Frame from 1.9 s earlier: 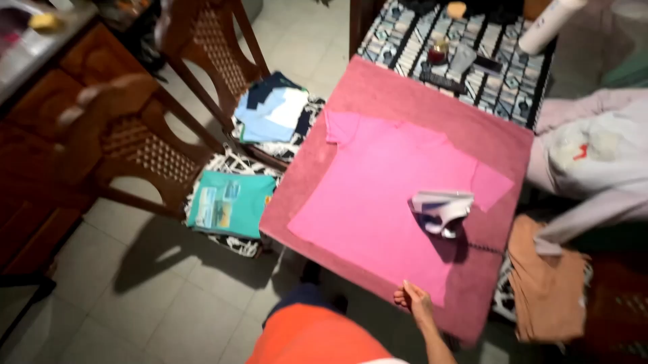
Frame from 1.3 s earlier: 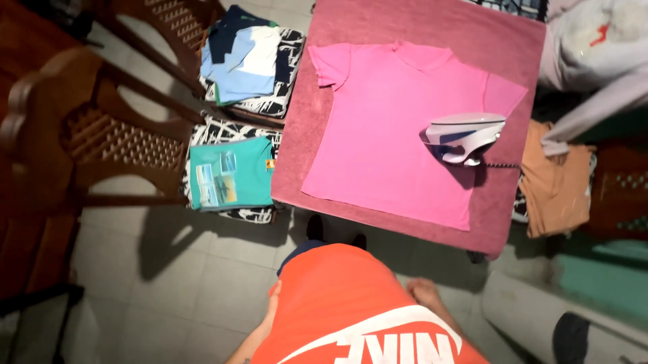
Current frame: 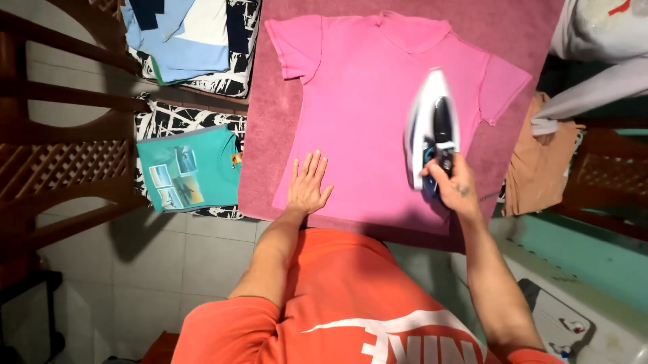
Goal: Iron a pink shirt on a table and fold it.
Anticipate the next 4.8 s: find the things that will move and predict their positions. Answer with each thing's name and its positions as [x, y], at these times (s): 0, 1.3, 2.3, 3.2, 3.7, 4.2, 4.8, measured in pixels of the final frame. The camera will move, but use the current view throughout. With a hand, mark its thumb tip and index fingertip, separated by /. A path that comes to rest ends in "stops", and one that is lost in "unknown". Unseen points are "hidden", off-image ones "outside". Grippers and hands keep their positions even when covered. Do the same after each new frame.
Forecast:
white and blue steam iron: [432, 133] [317, 67] [288, 58] [304, 44] [345, 80] [388, 111] [391, 89]
left hand: [332, 187]/[324, 158] [301, 89]/[296, 92] [259, 131]/[249, 130] [256, 134]/[250, 136] [250, 131]/[246, 136] [281, 95]/[269, 75] [334, 60]/[329, 43]
right hand: [432, 166]/[436, 158] [326, 68]/[337, 69] [294, 59]/[301, 61] [305, 38]/[316, 32] [345, 75]/[355, 76] [386, 107]/[388, 106] [386, 87]/[391, 85]

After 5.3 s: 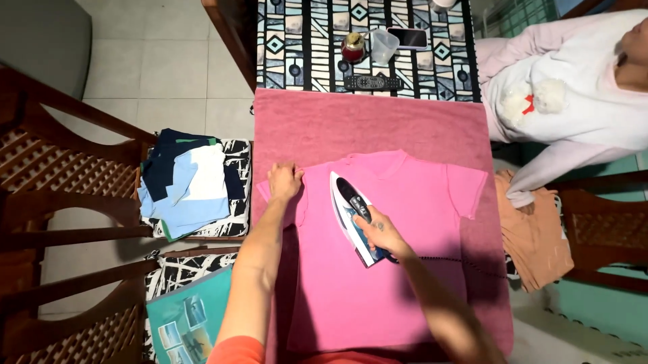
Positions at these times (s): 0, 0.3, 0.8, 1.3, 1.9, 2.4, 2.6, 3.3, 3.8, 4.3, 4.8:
white and blue steam iron: [357, 219] [348, 202] [355, 208] [376, 226] [423, 188] [413, 262] [445, 267] [458, 264] [453, 291] [441, 302] [423, 312]
left hand: [304, 172]/[297, 173] [303, 169]/[297, 173] [295, 168]/[292, 170] [298, 164]/[297, 158] [365, 242]/[354, 215] [361, 245]/[351, 218] [358, 247]/[348, 220] [356, 307]/[342, 279] [348, 323]/[335, 291] [339, 326]/[326, 297] [349, 352]/[340, 339]
right hand: [354, 218]/[358, 217] [343, 199]/[347, 201] [350, 207]/[356, 208] [377, 230]/[382, 232] [425, 183]/[427, 188] [415, 265]/[420, 261] [446, 268]/[450, 272] [456, 256]/[460, 256] [456, 286]/[455, 283] [444, 305]/[444, 292] [429, 318]/[427, 306]

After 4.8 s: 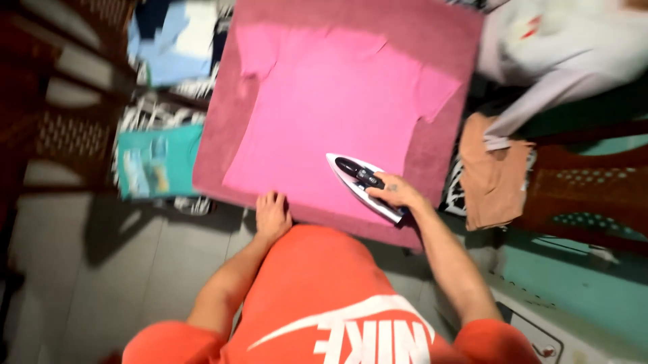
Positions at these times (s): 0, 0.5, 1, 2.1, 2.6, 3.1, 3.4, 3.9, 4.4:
white and blue steam iron: [366, 186] [341, 180] [314, 167] [277, 135] [259, 191] [278, 142] [284, 133] [287, 200] [335, 136]
left hand: [288, 207]/[283, 193] [236, 184]/[217, 177] [231, 180]/[224, 181] [229, 183]/[225, 186] [207, 187]/[199, 183] [202, 186]/[189, 181] [199, 179]/[188, 172] [210, 165]/[200, 158] [264, 194]/[267, 173]
right hand: [368, 191]/[371, 184] [345, 185]/[350, 177] [320, 175]/[320, 167] [276, 138]/[273, 129] [268, 199]/[265, 190] [281, 144]/[287, 136] [289, 141]/[293, 141] [290, 213]/[297, 205] [337, 140]/[342, 139]

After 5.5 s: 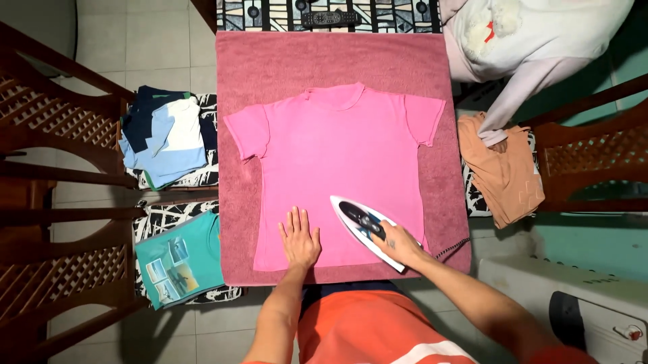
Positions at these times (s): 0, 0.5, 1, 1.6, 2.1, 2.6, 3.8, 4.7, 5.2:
white and blue steam iron: [369, 231] [382, 158] [393, 129] [370, 147] [343, 170] [319, 128] [321, 144] [315, 119] [306, 110]
left hand: [317, 228]/[302, 210] [315, 226]/[301, 207] [313, 226]/[298, 207] [313, 225]/[298, 207] [314, 224]/[297, 206] [314, 225]/[297, 203] [308, 214]/[297, 199] [281, 101]/[275, 102] [279, 102]/[273, 105]
right hand: [372, 236]/[381, 231] [382, 155]/[390, 155] [393, 123]/[395, 127] [369, 145]/[372, 146] [340, 167]/[347, 169] [315, 125]/[320, 129] [314, 138]/[319, 145] [315, 123]/[319, 128] [307, 113]/[312, 118]

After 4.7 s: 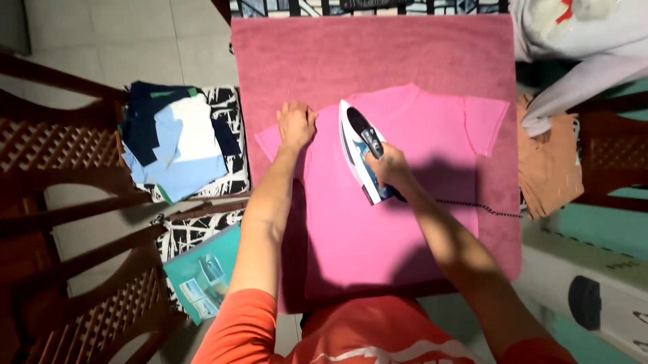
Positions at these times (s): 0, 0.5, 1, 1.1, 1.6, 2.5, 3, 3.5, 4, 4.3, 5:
white and blue steam iron: [366, 152] [355, 142] [343, 150] [340, 154] [344, 167] [444, 150] [458, 182] [485, 237] [459, 266] [507, 292] [596, 266]
left hand: [316, 116]/[308, 115] [313, 117]/[306, 119] [298, 127]/[294, 129] [297, 124]/[294, 127] [294, 121]/[290, 123] [366, 195]/[353, 167] [366, 194]/[352, 166] [364, 195]/[351, 165] [360, 203]/[343, 176] [365, 243]/[352, 220] [426, 309]/[427, 295]
right hand: [366, 157]/[370, 163] [358, 147]/[364, 154] [346, 153]/[351, 157] [345, 156]/[348, 160] [349, 168]/[354, 170] [435, 150]/[435, 152] [440, 177]/[440, 176] [463, 228]/[461, 228] [435, 258]/[438, 254] [470, 266]/[473, 262] [511, 250]/[521, 246]

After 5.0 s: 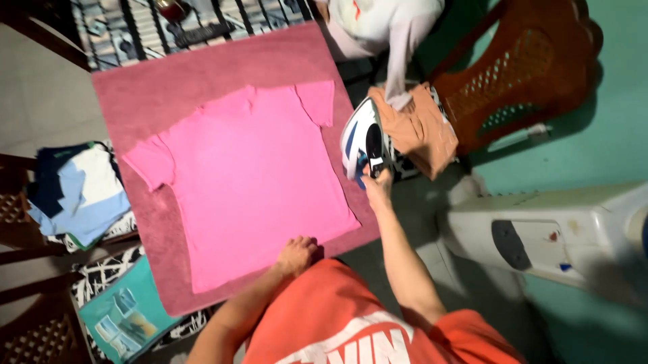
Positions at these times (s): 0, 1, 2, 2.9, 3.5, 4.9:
white and blue steam iron: [367, 145] [386, 180] stops
pink t-shirt: [255, 187] [243, 177] [253, 175] [225, 166] [220, 117] [260, 176]
left hand: [312, 262]/[314, 249] [344, 225]/[353, 215] [253, 162]/[254, 155] outside outside [200, 266]/[198, 269]
right hand: [362, 178]/[367, 171] [364, 219]/[372, 213] [292, 170]/[291, 171] [374, 141]/[375, 126] [361, 24]/[358, 16] [367, 218]/[368, 214]

